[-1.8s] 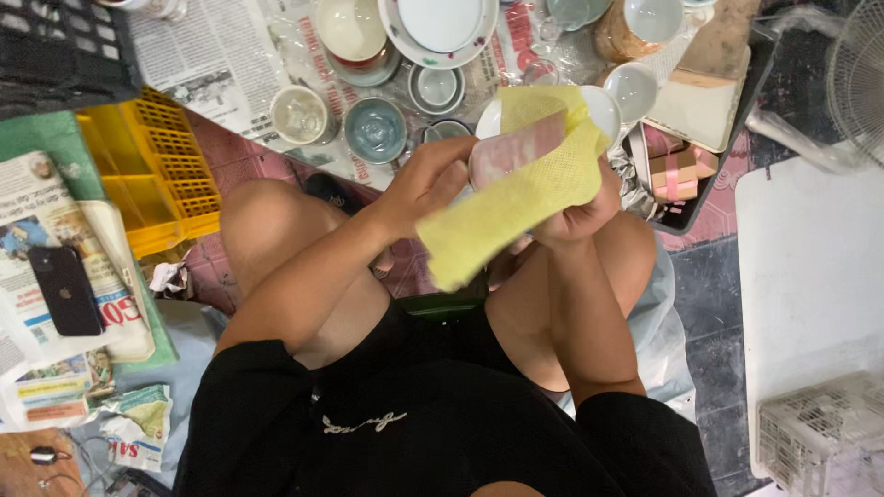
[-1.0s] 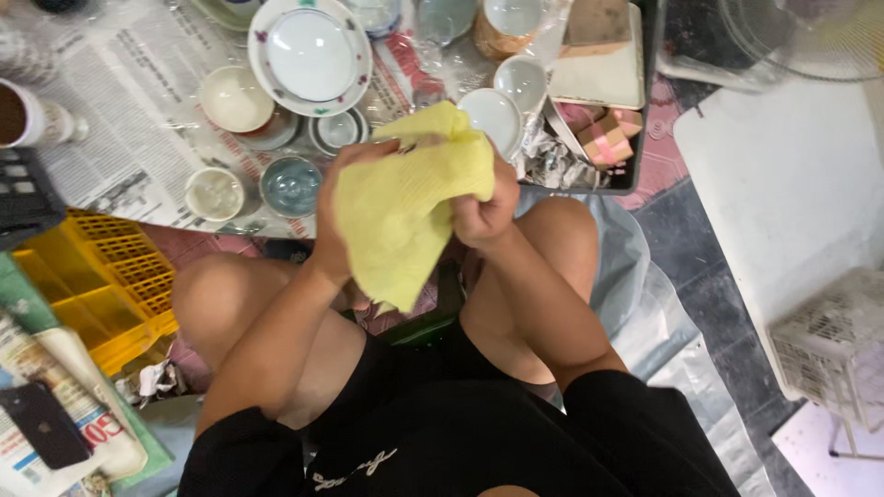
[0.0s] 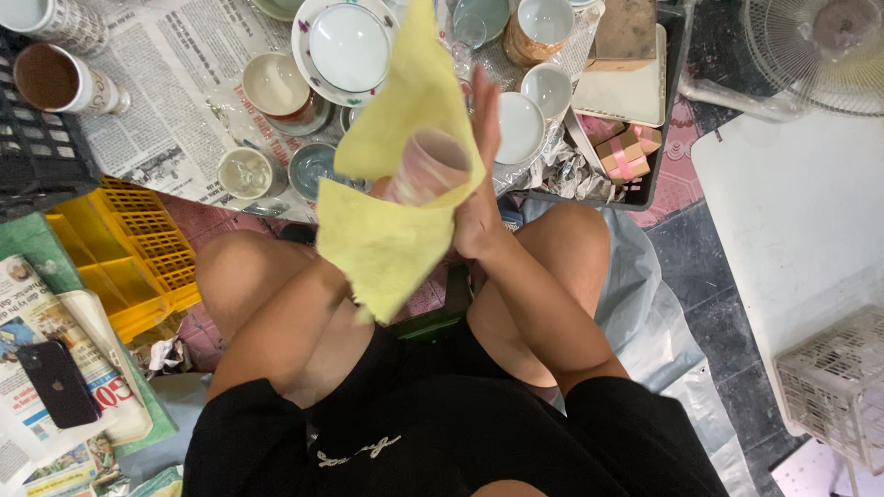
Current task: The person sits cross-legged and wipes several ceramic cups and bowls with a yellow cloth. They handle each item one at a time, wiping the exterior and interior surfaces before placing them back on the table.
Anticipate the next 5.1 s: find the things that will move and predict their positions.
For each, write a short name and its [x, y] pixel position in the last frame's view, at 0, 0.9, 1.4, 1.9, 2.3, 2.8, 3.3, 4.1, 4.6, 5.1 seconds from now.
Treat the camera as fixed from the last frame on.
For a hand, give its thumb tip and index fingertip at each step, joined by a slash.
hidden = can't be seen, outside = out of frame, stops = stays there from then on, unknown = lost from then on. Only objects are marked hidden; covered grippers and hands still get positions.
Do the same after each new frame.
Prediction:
pink ceramic cup: [427, 171] [476, 190] [463, 163] [454, 160] [444, 151] [391, 173] hidden hidden hidden hidden
yellow cloth: [398, 179] [434, 184] [435, 165] [429, 152] [413, 157] [401, 184] [412, 169] [407, 172] [404, 185] [433, 182]
left hand: [401, 200]/[436, 175] [428, 220]/[446, 201] [425, 220]/[434, 192] [433, 221]/[428, 180] [411, 202]/[409, 166] [397, 180]/[402, 136] [398, 169]/[412, 129] [376, 157]/[397, 139] [390, 168]/[404, 150] [425, 199]/[420, 158]
right hand: [466, 203]/[487, 97] [472, 212]/[456, 134] [474, 207]/[466, 129] [459, 199]/[453, 140] [420, 191]/[456, 124] [441, 218]/[447, 156] [435, 179]/[437, 169] [436, 228]/[440, 191] [409, 278]/[412, 201] [442, 232]/[439, 183]

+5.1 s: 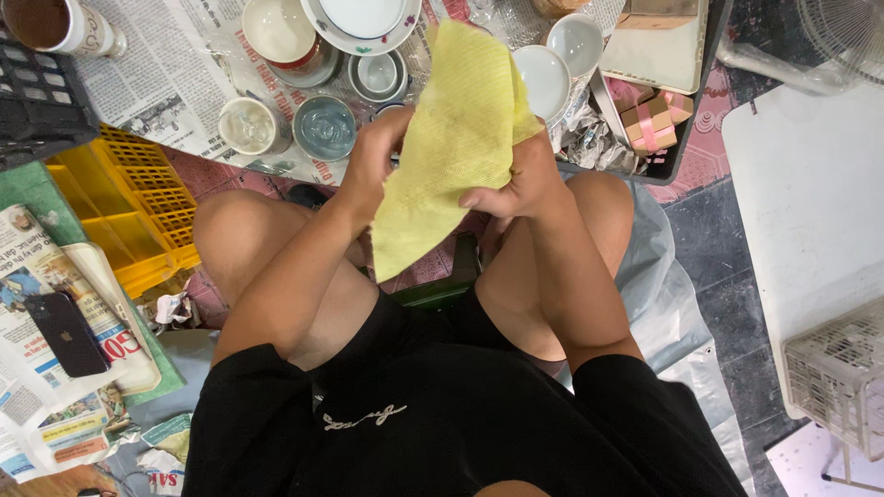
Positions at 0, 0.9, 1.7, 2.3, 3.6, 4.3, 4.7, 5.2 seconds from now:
pink ceramic cup: hidden hidden hidden [434, 121] [457, 140] [453, 135] [428, 122] hidden
yellow cloth: [453, 145] [452, 148] [452, 142] [511, 82] [465, 205] [475, 170] [463, 122] [424, 128]
left hand: [443, 164]/[440, 118] [388, 150]/[424, 114] [427, 157]/[430, 101] [429, 156]/[427, 92] [438, 183]/[435, 107] [429, 142]/[433, 107] [414, 130]/[427, 97] [409, 134]/[424, 117]
right hand: [459, 199]/[458, 146] [447, 178]/[459, 133] [456, 166]/[469, 120] [524, 149]/[504, 74] [472, 154]/[465, 121] [478, 117]/[530, 72] [500, 154]/[496, 110] [480, 159]/[453, 133]

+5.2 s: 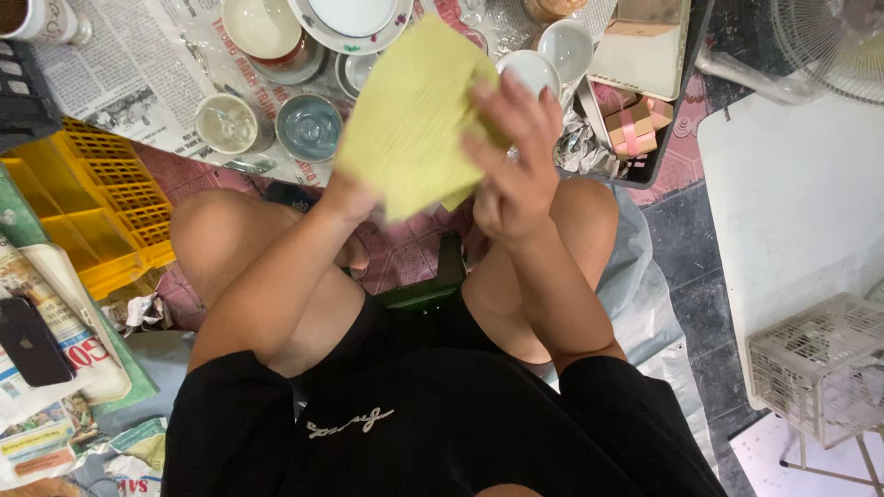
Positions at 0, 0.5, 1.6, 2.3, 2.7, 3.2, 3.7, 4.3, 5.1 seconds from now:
pink ceramic cup: hidden hidden hidden hidden [431, 147] [462, 119] [452, 127] [457, 114] [420, 126]
yellow cloth: [417, 121] [454, 138] [411, 155] [449, 123] [465, 137] [490, 97] [487, 122] [491, 104] [457, 113]
left hand: [399, 128]/[415, 110] [419, 132]/[448, 105] [410, 109]/[449, 97] [407, 134]/[448, 120] [417, 163]/[426, 112] [443, 179]/[424, 84] [421, 134]/[442, 120] [439, 165]/[427, 70] [414, 163]/[411, 86]
right hand: [476, 156]/[449, 129] [550, 157]/[530, 106] [474, 194]/[482, 147] [475, 192]/[476, 161] [459, 180]/[467, 152] [476, 151]/[486, 129] [456, 160]/[473, 127] [467, 150]/[487, 120] [430, 216]/[430, 142]

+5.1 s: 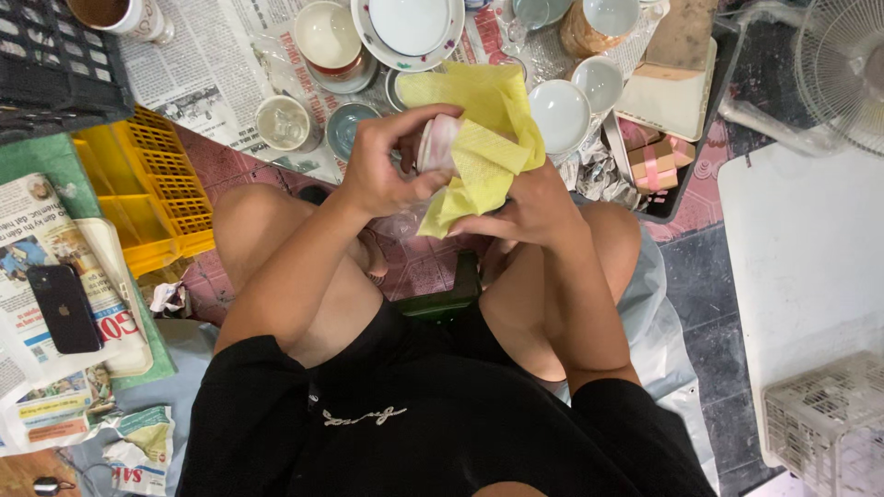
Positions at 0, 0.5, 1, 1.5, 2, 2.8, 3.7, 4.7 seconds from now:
pink ceramic cup: [453, 146] [462, 145] [476, 166] [474, 142] hidden hidden hidden hidden
yellow cloth: [486, 138] [491, 140] [512, 161] [621, 161] [421, 145] [454, 171] [476, 176] [425, 156]
left hand: [446, 177]/[448, 112] [450, 164]/[465, 129] [470, 191]/[470, 126] [451, 169]/[457, 119] [410, 142]/[426, 101] [445, 173]/[458, 136] [497, 235]/[492, 130] [403, 159]/[416, 88]
right hand: [454, 229]/[461, 162] [468, 193]/[469, 162] [483, 185]/[501, 160] [529, 164]/[551, 135] [494, 161]/[489, 106] [471, 211]/[488, 135] [452, 186]/[498, 148] [503, 198]/[476, 168]

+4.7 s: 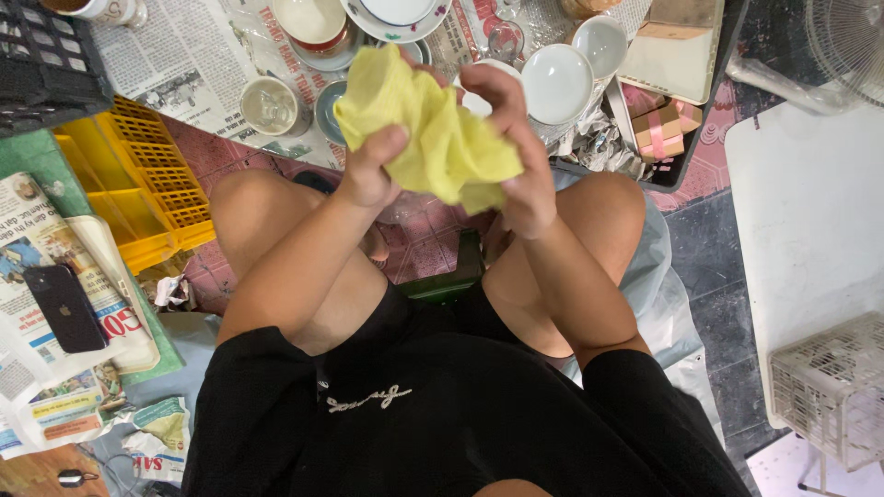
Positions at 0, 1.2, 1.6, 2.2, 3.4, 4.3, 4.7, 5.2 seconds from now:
yellow cloth: [421, 131] [423, 144] [439, 145] [430, 141] [398, 127] [413, 125] [409, 120] [405, 139]
left hand: [398, 136]/[408, 58] [437, 172]/[421, 74] [413, 157]/[419, 73] [428, 159]/[418, 77] [390, 120]/[351, 38] [390, 127]/[429, 66] [405, 124]/[437, 73] [451, 161]/[409, 68]
right hand: [505, 173]/[476, 142] [443, 165]/[456, 83] [466, 121]/[458, 76] [439, 142]/[454, 81] [434, 155]/[424, 104] [442, 158]/[469, 152] [436, 166]/[446, 139] [459, 164]/[466, 131]

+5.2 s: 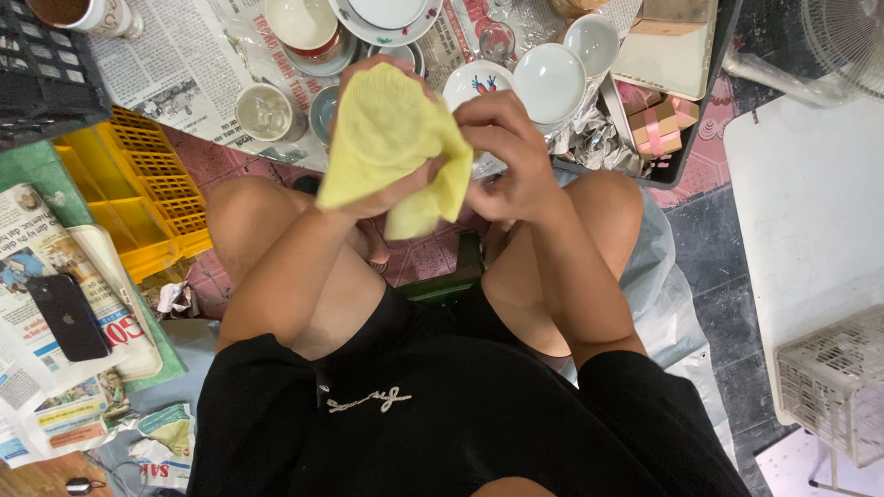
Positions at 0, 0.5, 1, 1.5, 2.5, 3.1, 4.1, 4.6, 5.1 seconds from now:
pink ceramic cup: hidden [420, 153] [454, 165] [445, 156] [431, 139] [443, 136] hidden hidden [453, 131]
yellow cloth: [395, 145] [453, 146] [491, 155] [495, 162] [465, 145] [474, 145] [428, 111] [445, 91] [461, 73]
left hand: [442, 165]/[396, 74] [466, 163]/[438, 86] [427, 206]/[442, 108] [415, 173]/[446, 101] [417, 136]/[440, 100] [437, 175]/[439, 97] [414, 129]/[419, 91] [421, 127]/[425, 95] [446, 161]/[448, 99]
right hand: [451, 168]/[456, 134] [465, 130]/[453, 111] [454, 161]/[470, 120] [469, 136]/[499, 125] [474, 134]/[485, 115] [485, 127]/[486, 113] [495, 147]/[502, 107] [542, 108]/[562, 79] [489, 159]/[495, 132]

